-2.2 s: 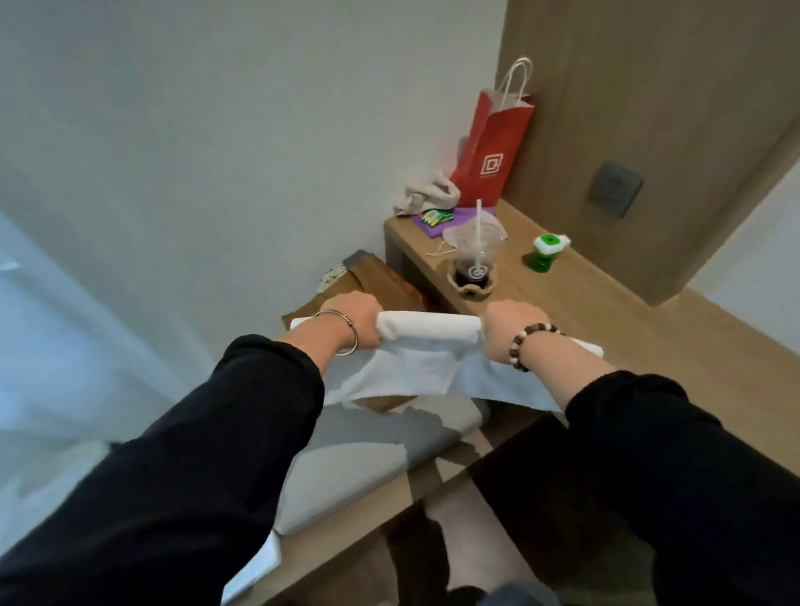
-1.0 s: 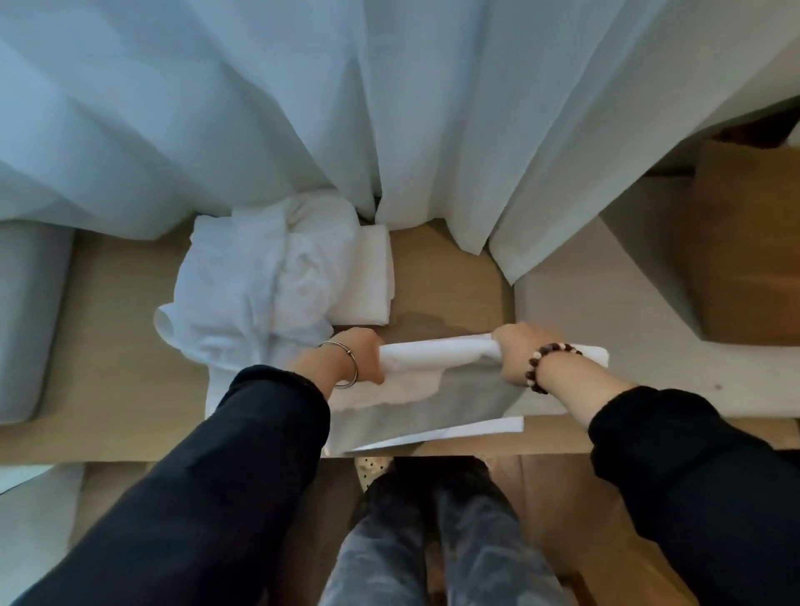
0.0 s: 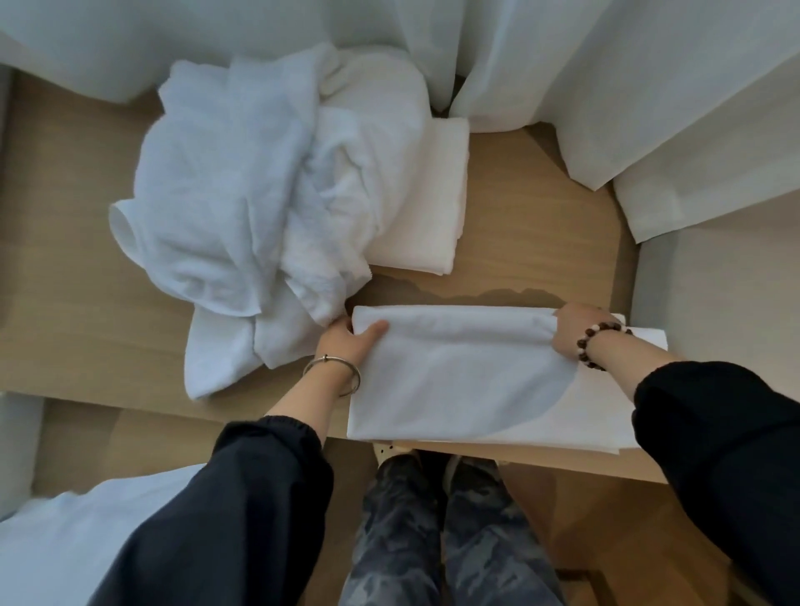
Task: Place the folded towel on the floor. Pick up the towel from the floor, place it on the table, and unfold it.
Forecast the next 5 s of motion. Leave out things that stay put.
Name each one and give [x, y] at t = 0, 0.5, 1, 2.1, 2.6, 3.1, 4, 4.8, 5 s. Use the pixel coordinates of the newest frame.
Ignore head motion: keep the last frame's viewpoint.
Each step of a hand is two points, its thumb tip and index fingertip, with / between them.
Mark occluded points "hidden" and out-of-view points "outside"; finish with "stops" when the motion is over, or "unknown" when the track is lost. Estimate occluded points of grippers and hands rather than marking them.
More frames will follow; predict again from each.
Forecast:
large white bath towel: [269, 200] [269, 200] [269, 200] [269, 200] [269, 200] [264, 203] [246, 193] hidden hidden
left hand: [385, 316]/[362, 322] [359, 322]/[343, 314] [437, 354]/[438, 313] [446, 350]/[446, 303] [276, 224]/[250, 152] [232, 191]/[153, 154] [195, 169]/[167, 154] unknown
right hand: [563, 334]/[561, 348] [565, 325]/[567, 331] [489, 360]/[491, 314] [534, 358]/[554, 312] [359, 206]/[403, 137] [262, 184]/[352, 141] [293, 183]/[304, 163] unknown

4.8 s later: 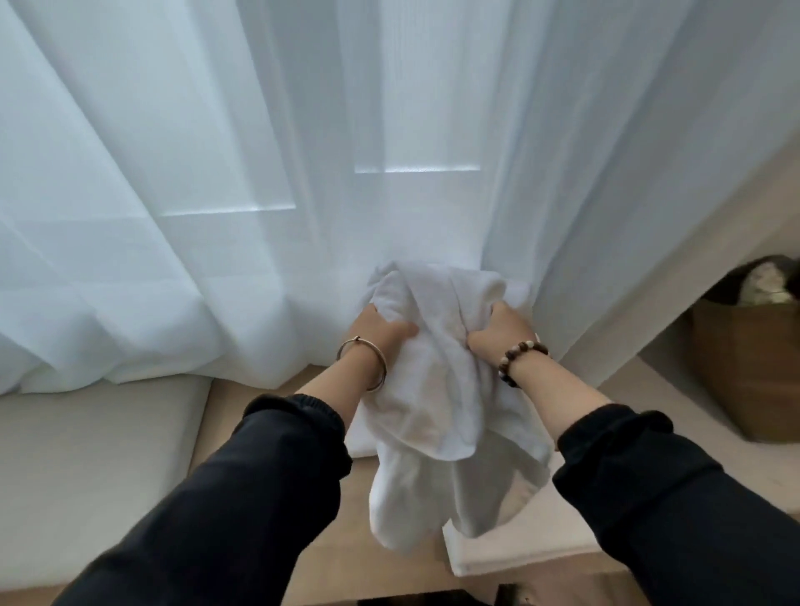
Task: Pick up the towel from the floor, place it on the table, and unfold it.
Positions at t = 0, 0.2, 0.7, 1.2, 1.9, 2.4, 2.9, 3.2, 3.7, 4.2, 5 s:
large white bath towel: [444, 394] [517, 414] outside outside outside outside outside outside outside outside outside
left hand: [426, 324]/[401, 306] [508, 324]/[495, 302] outside outside unknown
right hand: [469, 329]/[483, 320] [560, 338]/[575, 329] outside outside unknown

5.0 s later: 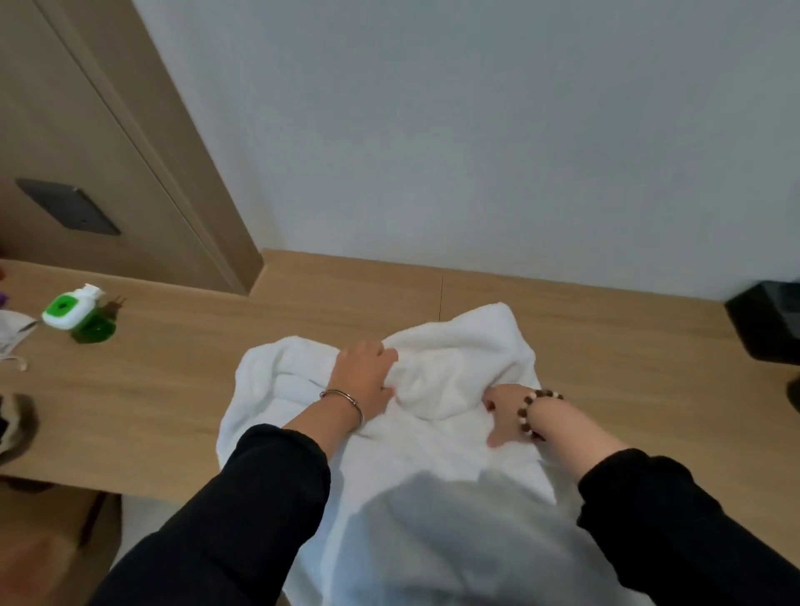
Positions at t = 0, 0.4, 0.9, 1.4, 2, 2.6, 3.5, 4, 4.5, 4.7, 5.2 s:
large white bath towel: [419, 456] [411, 501] [433, 528] [369, 576] outside [307, 585] outside outside outside outside outside
left hand: [389, 384]/[393, 357] [403, 447]/[397, 415] [385, 477]/[379, 442] [318, 442]/[303, 436] [218, 399]/[194, 414] [119, 347]/[115, 368] [253, 548]/[284, 440] [195, 392]/[154, 434] [208, 358]/[206, 356] [183, 371]/[207, 348] [213, 397]/[214, 387]
right hand: [489, 439]/[488, 413] [467, 423]/[463, 385] [461, 403]/[470, 416] [404, 414]/[406, 431] [364, 350]/[356, 330] [462, 385]/[452, 381] [332, 513]/[314, 402] outside/[320, 539] [346, 467]/[360, 451] [457, 392]/[441, 399] [434, 560]/[464, 517]

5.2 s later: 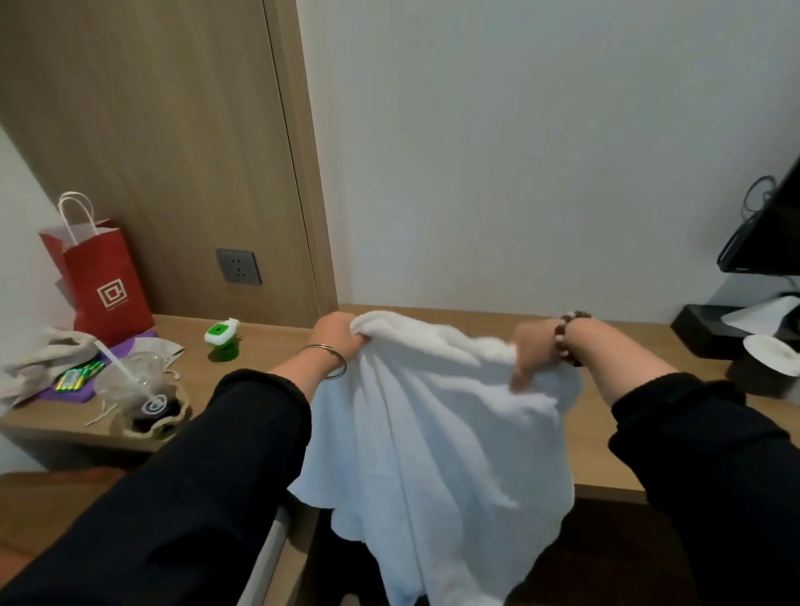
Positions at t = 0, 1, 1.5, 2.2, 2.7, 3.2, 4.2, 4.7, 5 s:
large white bath towel: [438, 450] [460, 482] [482, 332] [448, 393] [453, 389] [444, 388] [460, 396] [479, 403] [480, 401]
left hand: [367, 332]/[361, 334] [419, 346]/[399, 349] [418, 186]/[411, 191] [459, 373]/[448, 352] [520, 375]/[495, 361] [514, 379]/[506, 384] [507, 404]/[493, 366] [486, 403]/[494, 373] [571, 382]/[542, 359]
right hand: [502, 382]/[513, 368] [559, 354]/[558, 362] [559, 225]/[579, 212] [500, 352]/[497, 341] [539, 364]/[540, 368] [525, 341]/[516, 346] [601, 368]/[591, 373] [597, 358]/[590, 360] [606, 398]/[599, 408]

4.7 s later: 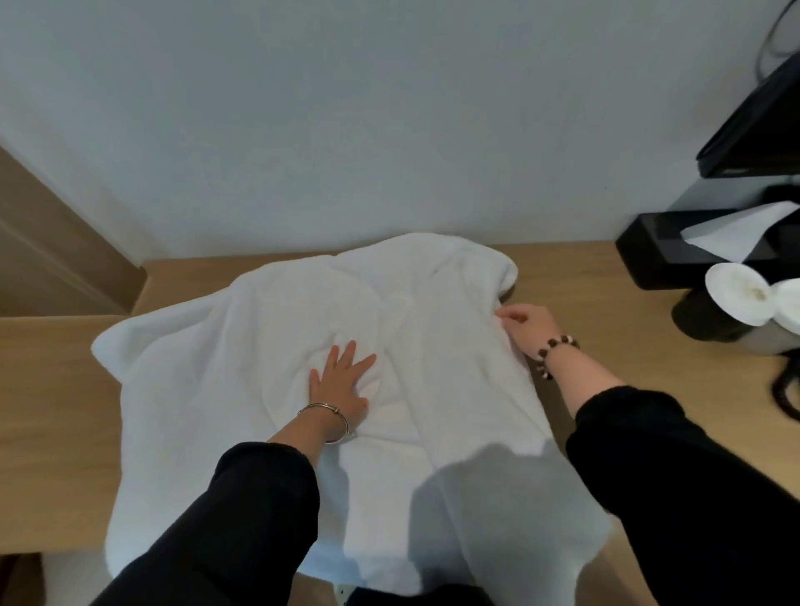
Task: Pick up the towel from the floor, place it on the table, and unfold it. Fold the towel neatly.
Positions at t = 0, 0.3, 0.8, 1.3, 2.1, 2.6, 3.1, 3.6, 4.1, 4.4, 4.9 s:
large white bath towel: [344, 406] [341, 407] [336, 403] [342, 398] [348, 397] [351, 389] [342, 393] [389, 383] [395, 381] [392, 388] [412, 388]
left hand: [356, 400]/[370, 352] [464, 371]/[431, 331] [425, 400]/[443, 365] [356, 369]/[379, 350] [471, 410]/[451, 356] [454, 389]/[445, 356] [461, 397]/[441, 361] [459, 411]/[448, 355] [521, 393]/[505, 344] [487, 416]/[474, 395] [502, 342]/[511, 292]
right hand: [507, 322]/[499, 321] [514, 375]/[506, 385] [497, 360]/[505, 372] [540, 316]/[537, 337] [578, 297]/[569, 308] [571, 355]/[560, 356] [521, 412]/[507, 405] [661, 289]/[694, 290] [585, 383]/[599, 367] [605, 390]/[609, 382] [608, 409]/[569, 379]

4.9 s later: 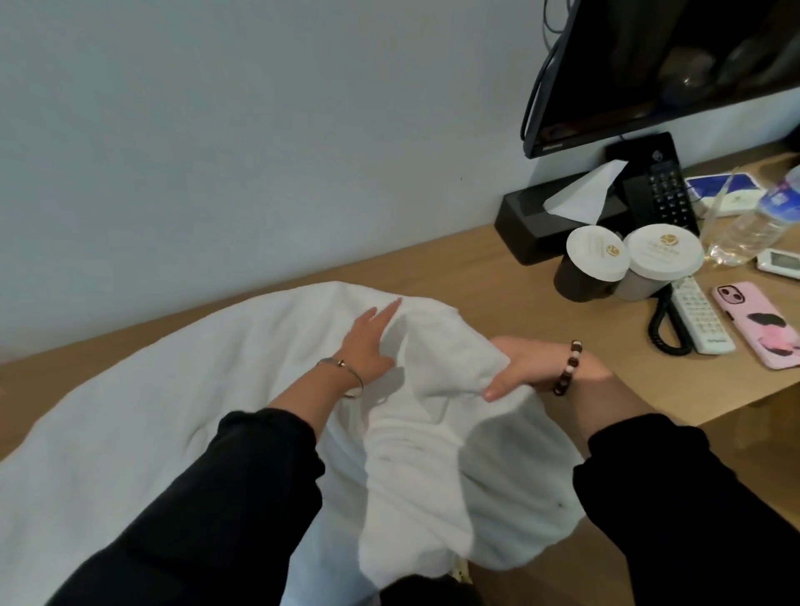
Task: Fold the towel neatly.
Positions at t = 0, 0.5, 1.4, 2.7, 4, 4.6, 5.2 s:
large white bath towel: [300, 437] [330, 424] [314, 395] [321, 404] [348, 394] [358, 391] [356, 393]
left hand: [394, 357]/[394, 303] [383, 309]/[385, 308] [429, 373]/[423, 329] [444, 412]/[433, 363] [429, 393]/[421, 353] stops
right hand: [479, 410]/[454, 381] [484, 361]/[476, 343] [542, 326]/[537, 330] [520, 420]/[510, 414] [561, 438]/[578, 440] [587, 444]/[614, 457] [602, 421]/[610, 414]

